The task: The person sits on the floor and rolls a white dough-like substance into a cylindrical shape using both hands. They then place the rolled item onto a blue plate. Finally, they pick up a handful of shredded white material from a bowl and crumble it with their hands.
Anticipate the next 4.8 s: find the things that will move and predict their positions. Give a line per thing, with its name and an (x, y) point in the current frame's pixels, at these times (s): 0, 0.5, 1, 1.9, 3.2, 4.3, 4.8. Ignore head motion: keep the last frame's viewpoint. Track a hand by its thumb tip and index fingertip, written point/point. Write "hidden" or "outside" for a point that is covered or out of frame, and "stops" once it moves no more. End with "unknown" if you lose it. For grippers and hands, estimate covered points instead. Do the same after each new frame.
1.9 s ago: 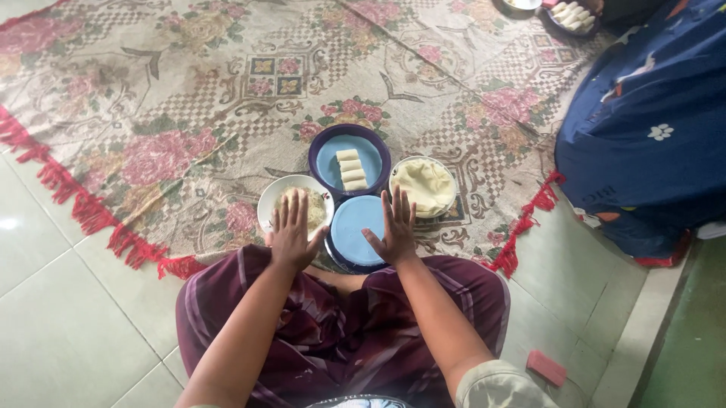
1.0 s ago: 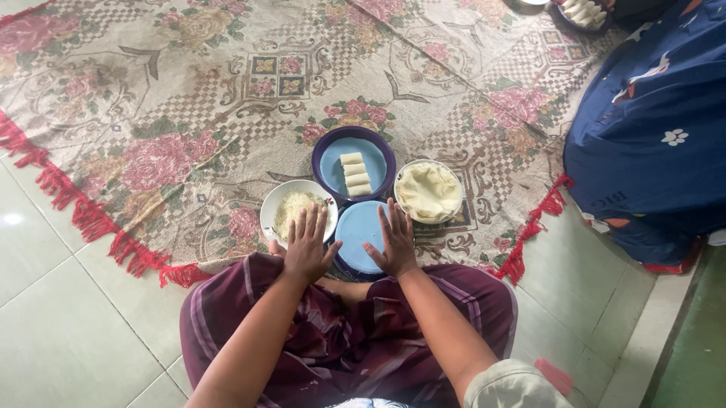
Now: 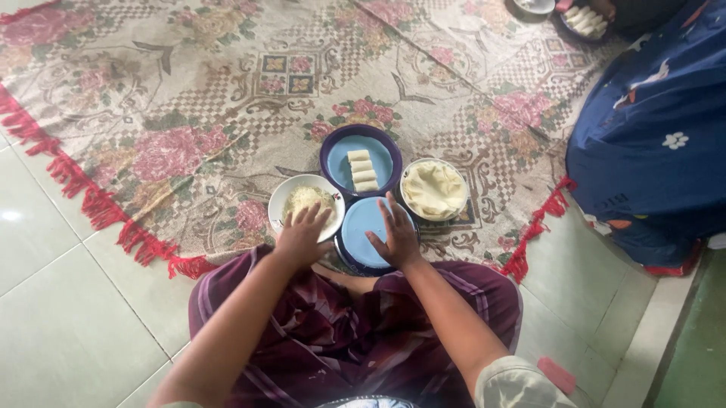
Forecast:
left hand: (334, 250)/(332, 211) (304, 230)/(293, 204) (307, 209)/(290, 197) (303, 209)/(297, 199) (308, 234)/(306, 207) (306, 216)/(305, 208) (302, 212)/(302, 201)
right hand: (366, 232)/(378, 200) (318, 212)/(328, 191) (318, 188)/(326, 190) (315, 186)/(312, 193) (325, 220)/(315, 193) (313, 207)/(312, 187) (310, 210)/(308, 199)

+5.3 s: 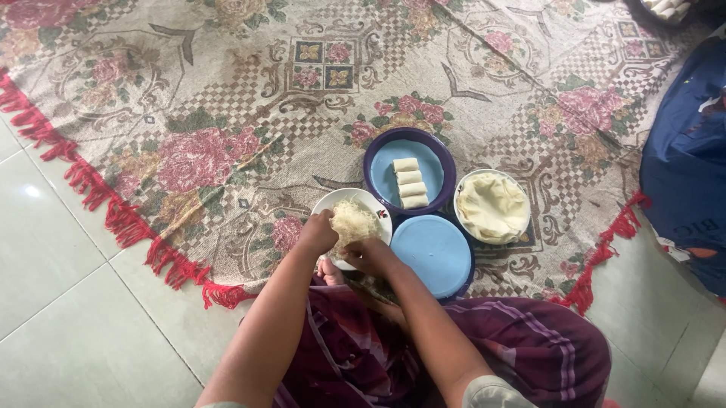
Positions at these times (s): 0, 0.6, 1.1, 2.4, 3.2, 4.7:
left hand: (332, 234)/(334, 217) (336, 236)/(328, 230) (334, 229)/(328, 217) (355, 236)/(347, 210) (340, 230)/(345, 209) (335, 225)/(338, 217)
right hand: (345, 257)/(344, 254) (356, 211)/(355, 194) (350, 206)/(345, 195) (354, 229)/(359, 208) (359, 241)/(357, 217) (356, 230)/(355, 207)

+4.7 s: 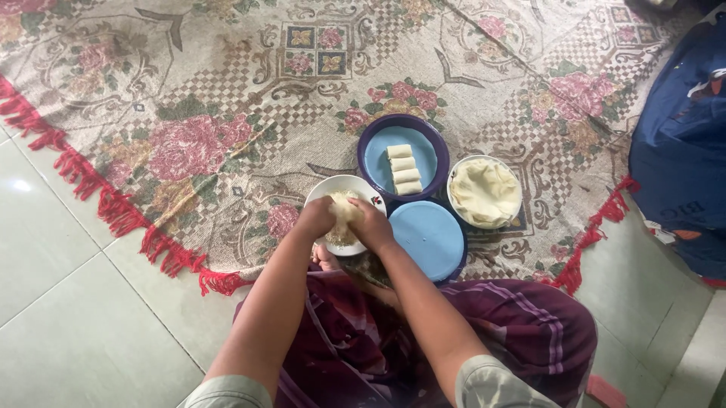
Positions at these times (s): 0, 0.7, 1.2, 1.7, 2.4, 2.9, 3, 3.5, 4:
left hand: (328, 216)/(331, 207) (340, 223)/(339, 210) (333, 225)/(334, 204) (339, 236)/(335, 199) (338, 223)/(333, 208) (330, 216)/(335, 200) (331, 213)/(335, 199) (335, 201)/(333, 197) (338, 193)/(340, 189)
right hand: (348, 220)/(347, 198) (348, 222)/(344, 200) (336, 244)/(341, 202) (338, 223)/(348, 206) (342, 223)/(345, 191) (359, 207)/(358, 199) (359, 205)/(360, 197) (363, 193)/(363, 183) (365, 190)/(364, 183)

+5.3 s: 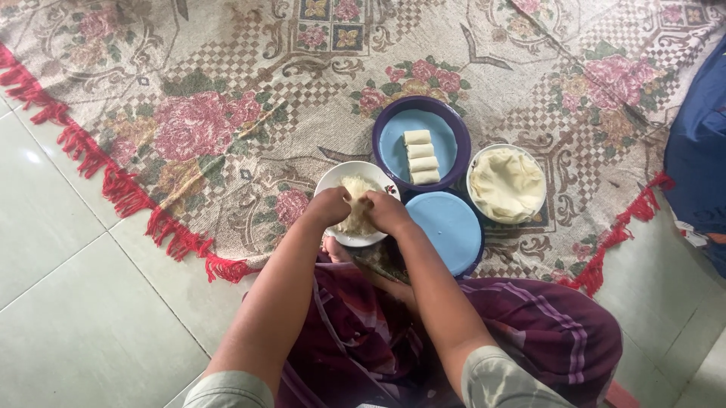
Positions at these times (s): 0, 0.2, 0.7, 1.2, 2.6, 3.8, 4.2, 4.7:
left hand: (345, 209)/(348, 200) (341, 199)/(342, 201) (345, 202)/(351, 190) (347, 214)/(351, 198) (358, 219)/(348, 189) (352, 209)/(354, 201) (352, 203)/(349, 182) (365, 215)/(363, 183)
right hand: (365, 209)/(361, 200) (365, 217)/(358, 213) (360, 205)/(362, 190) (359, 220)/(356, 192) (359, 208)/(360, 189) (362, 215)/(361, 200) (356, 215)/(356, 191) (384, 232)/(385, 198)

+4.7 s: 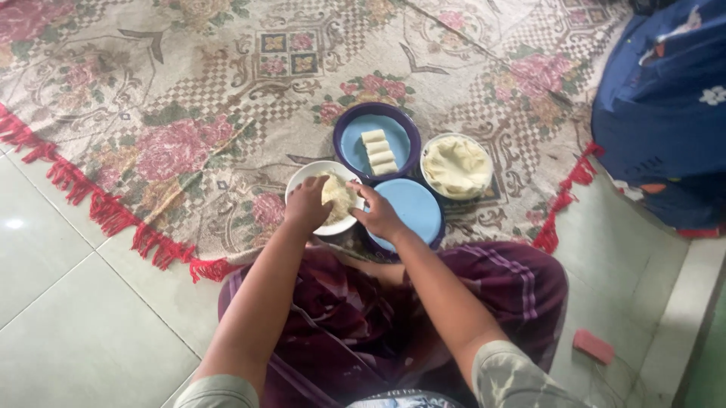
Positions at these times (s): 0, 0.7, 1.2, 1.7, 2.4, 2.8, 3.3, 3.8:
left hand: (332, 204)/(327, 177) (419, 216)/(405, 179) (455, 186)/(440, 154) (446, 171)/(433, 148) (434, 161)/(436, 150) (439, 157)/(433, 149) (433, 153)/(431, 148) (433, 148)/(433, 155)
right hand: (348, 211)/(345, 183) (471, 197)/(468, 165) (501, 161)/(499, 156) (485, 169)/(486, 159) (479, 172)/(479, 166) (479, 169)/(481, 162) (479, 168)/(481, 164) (481, 160)/(483, 163)

